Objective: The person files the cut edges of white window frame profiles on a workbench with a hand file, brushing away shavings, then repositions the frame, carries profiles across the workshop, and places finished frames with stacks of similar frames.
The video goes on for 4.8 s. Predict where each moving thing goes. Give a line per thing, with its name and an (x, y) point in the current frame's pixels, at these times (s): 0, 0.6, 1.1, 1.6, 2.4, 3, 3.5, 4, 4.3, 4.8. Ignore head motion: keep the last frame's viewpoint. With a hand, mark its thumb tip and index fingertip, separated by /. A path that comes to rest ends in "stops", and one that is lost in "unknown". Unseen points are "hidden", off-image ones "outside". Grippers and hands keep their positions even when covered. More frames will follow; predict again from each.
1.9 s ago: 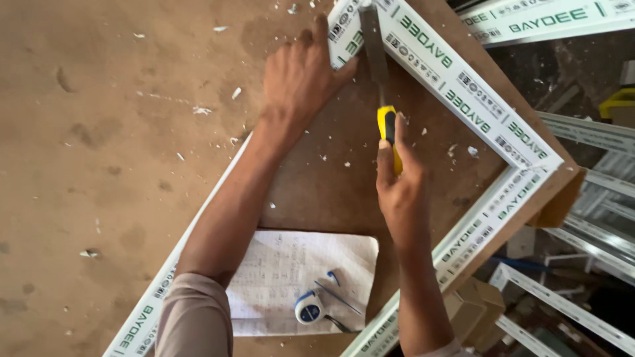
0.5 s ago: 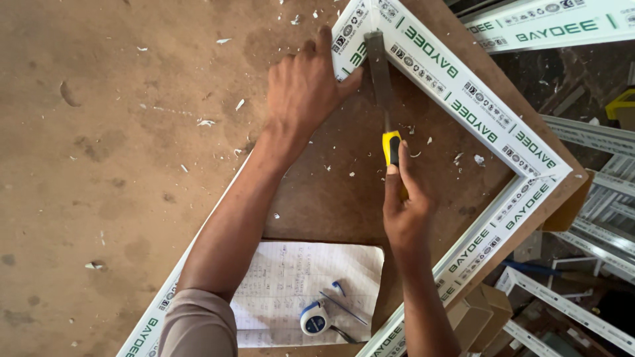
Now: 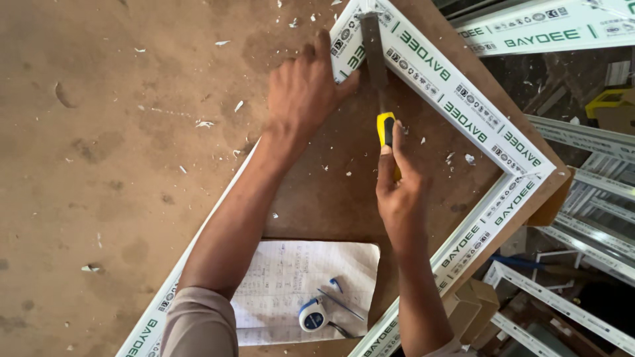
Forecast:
yellow-handled flat file: (382, 104) (370, 65) (385, 105) (372, 50) (392, 94) (396, 86) (383, 40) (396, 99) (395, 98) (401, 70)
right hand: (385, 150)/(396, 123) (379, 103)/(389, 75) (390, 151)/(400, 124) (376, 88)/(386, 59) (396, 141)/(406, 116) (402, 132)/(411, 104) (391, 79)/(402, 53) (403, 142)/(414, 118) (400, 144)/(410, 118) (406, 114)/(415, 88)

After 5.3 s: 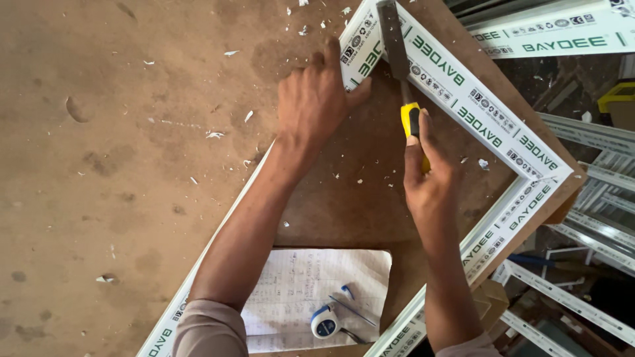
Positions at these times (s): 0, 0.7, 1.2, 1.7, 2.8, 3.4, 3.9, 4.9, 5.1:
yellow-handled flat file: (406, 94) (365, 21) (391, 153) (404, 251) (422, 285) (435, 261) (408, 259) (398, 247) (400, 246)
white rectangular window frame: (359, 206) (359, 204) (353, 205) (285, 293) stops
open white notebook: (315, 299) (315, 299) (315, 299) (315, 299) (315, 299) (315, 299) (315, 299) (315, 299) (292, 312)
blue and white tape measure: (324, 323) (324, 323) (324, 323) (324, 323) (324, 323) (324, 323) (324, 323) (324, 323) (306, 333)
left hand: (367, 82)/(329, 35) (371, 78)/(328, 41) (356, 85)/(320, 41) (351, 206)/(346, 183) unknown
right hand: (410, 143)/(421, 114) (375, 55)/(384, 24) (398, 200)/(406, 180) (420, 277)/(426, 260) (449, 289)/(445, 265) (465, 263)/(458, 243) (430, 250)/(430, 225) (419, 225)/(407, 207) (421, 224)/(408, 203)

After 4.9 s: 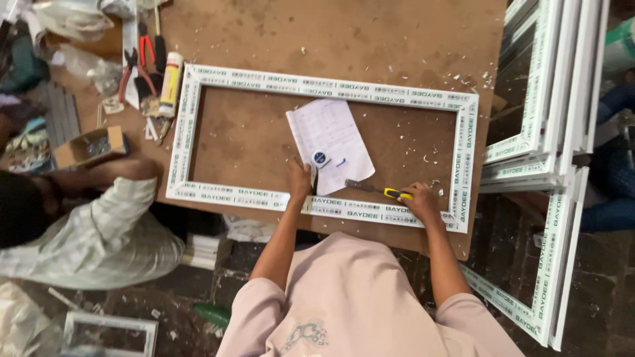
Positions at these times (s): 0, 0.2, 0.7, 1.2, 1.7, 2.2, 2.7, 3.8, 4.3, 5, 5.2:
yellow-handled flat file: (380, 190) (382, 191) (392, 193) (387, 179) (378, 159) (384, 159) stops
blue and white tape measure: (319, 159) (321, 159) (317, 166) (321, 171) stops
left hand: (312, 156)/(294, 146) (311, 138)/(288, 129) (310, 138)/(313, 125) (314, 128)/(311, 120) (316, 165)/(307, 155) (310, 169)/(307, 164) (305, 172)/(299, 166) (264, 194)/(253, 188) (364, 201)/(373, 186) (355, 213)/(353, 200) (357, 215)/(357, 202)
right hand: (395, 198)/(399, 189) (396, 199)/(402, 186) (400, 196)/(403, 185) (396, 183)/(403, 172) (389, 169)/(401, 152) (380, 209)/(394, 197) (374, 208)/(388, 193) (437, 196)/(429, 194) (361, 183)/(368, 204) (351, 192)/(342, 203) (365, 189)/(352, 196)

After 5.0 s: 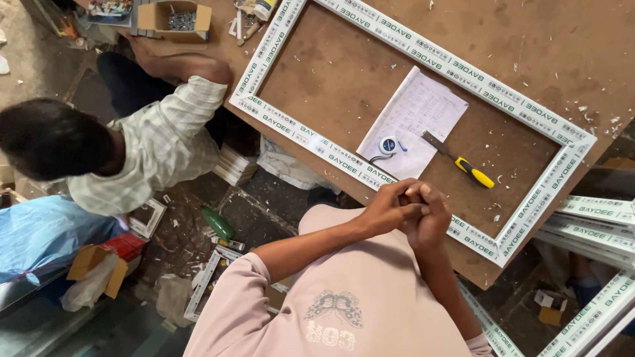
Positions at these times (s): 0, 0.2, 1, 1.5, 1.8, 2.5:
white rectangular window frame: (409, 111) (409, 111) (409, 111) (409, 111) (407, 132) (415, 103)
left hand: (425, 210)/(426, 196) (426, 213)/(430, 199) (431, 229)/(419, 228) (369, 197)/(374, 194) (290, 116)/(292, 119) (263, 84)/(243, 82)
right hand: (429, 187)/(414, 193) (450, 192)/(432, 193) (481, 217)/(459, 188) (462, 191)/(456, 189) (500, 231)/(542, 242) (508, 233)/(527, 244)

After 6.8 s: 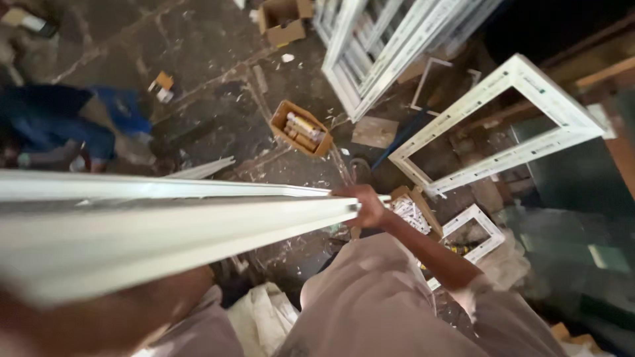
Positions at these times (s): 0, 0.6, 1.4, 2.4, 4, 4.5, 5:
white rectangular window frame: (218, 213) outside (361, 0) outside (306, 44) stops
white grooved window frame: hidden hidden hidden (148, 179) hidden (113, 216) (166, 209)
left hand: (44, 258)/outside (377, 8)/outside (316, 184)/(320, 180) (295, 226)/(290, 218) unknown
right hand: (339, 228)/(332, 200) (335, 101)/(349, 90) (411, 41)/(429, 29) (411, 15)/(418, 24) (367, 206)/(370, 208) (371, 119)/(372, 123) (314, 100)/(318, 105)

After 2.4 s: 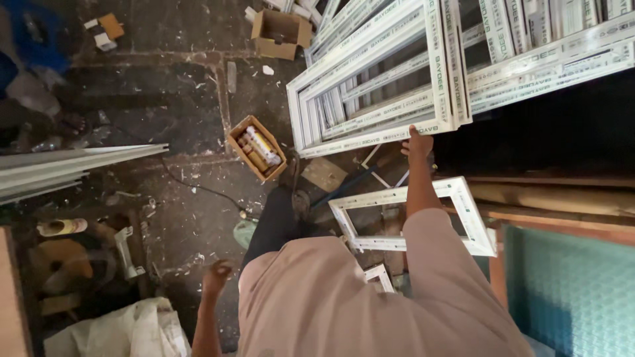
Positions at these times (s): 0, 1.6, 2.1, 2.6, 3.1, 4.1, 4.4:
white rectangular window frame: (372, 84) (322, 105) stops
white grooved window frame: (74, 161) hidden (3, 195) (85, 202) (98, 206) (102, 202) (167, 229)
right hand: (409, 118)/(410, 126) (314, 260)/(314, 261) (344, 183)/(342, 184) (301, 146)/(301, 150) (283, 174)/(287, 179) (273, 194)/(279, 201) (204, 161)/(201, 180)

